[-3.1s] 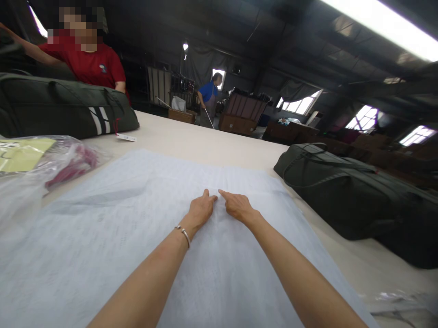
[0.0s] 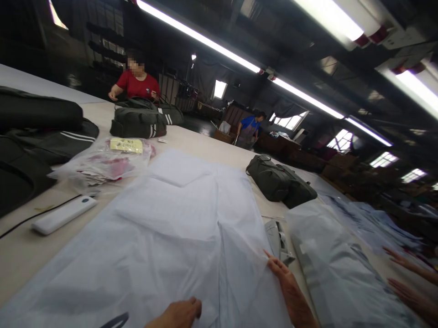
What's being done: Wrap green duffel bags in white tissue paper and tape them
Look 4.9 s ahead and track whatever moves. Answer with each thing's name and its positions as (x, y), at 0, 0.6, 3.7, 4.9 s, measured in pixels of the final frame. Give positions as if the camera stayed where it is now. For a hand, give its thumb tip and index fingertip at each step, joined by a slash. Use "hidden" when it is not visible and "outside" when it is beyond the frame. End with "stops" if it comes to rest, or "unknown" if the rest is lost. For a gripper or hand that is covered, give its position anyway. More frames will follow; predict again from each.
white tissue paper sheet: (243, 246) (241, 251) (237, 231) (237, 231)
left hand: outside/(202, 308) (194, 327)/(207, 284) (199, 285)/(212, 266) unknown
right hand: (269, 262)/(263, 262) (221, 297)/(222, 299) (289, 242)/(290, 246) (210, 214)/(212, 211)

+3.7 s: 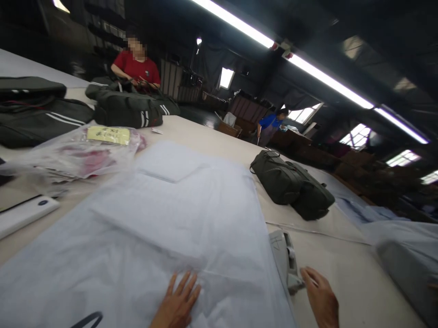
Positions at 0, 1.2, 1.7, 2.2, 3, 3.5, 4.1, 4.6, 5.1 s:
white tissue paper sheet: (236, 251) (236, 251) (236, 251) (236, 251) (236, 251) (236, 251) (237, 267) (244, 279) (240, 260)
right hand: (302, 268)/(302, 271) (203, 220)/(206, 216) (207, 209)/(212, 210) (190, 216)/(196, 203) unknown

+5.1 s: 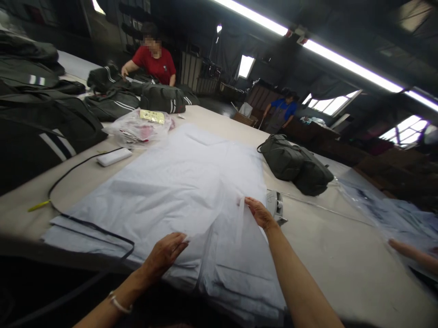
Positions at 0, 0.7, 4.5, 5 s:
right hand: (243, 199)/(242, 200) (208, 222)/(207, 221) (281, 213)/(285, 216) (287, 216)/(291, 218)

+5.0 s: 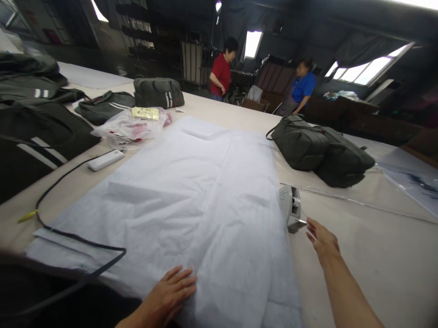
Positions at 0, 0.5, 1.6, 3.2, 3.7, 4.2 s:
left hand: (177, 300)/(197, 289) (180, 302)/(192, 293) (180, 291)/(179, 261) (202, 245)/(206, 227) (201, 244)/(206, 228) (203, 247)/(206, 227)
right hand: (306, 218)/(311, 221) (286, 232)/(288, 233) (179, 282)/(186, 280) (300, 208)/(306, 207) unknown

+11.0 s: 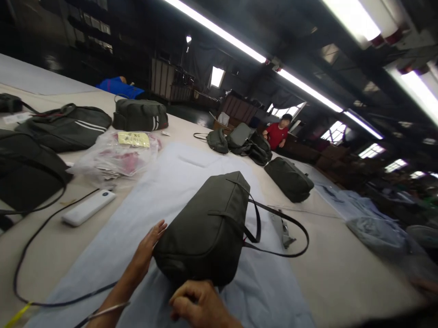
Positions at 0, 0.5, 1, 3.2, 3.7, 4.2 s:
green duffel bag: (205, 228) (193, 220) (191, 220) hidden (202, 197) (216, 200)
left hand: (157, 225)/(164, 221) (216, 240)/(213, 207) (219, 196)/(218, 204) unknown
right hand: (174, 300)/(170, 305) outside/(158, 327) (214, 250)/(214, 256) unknown

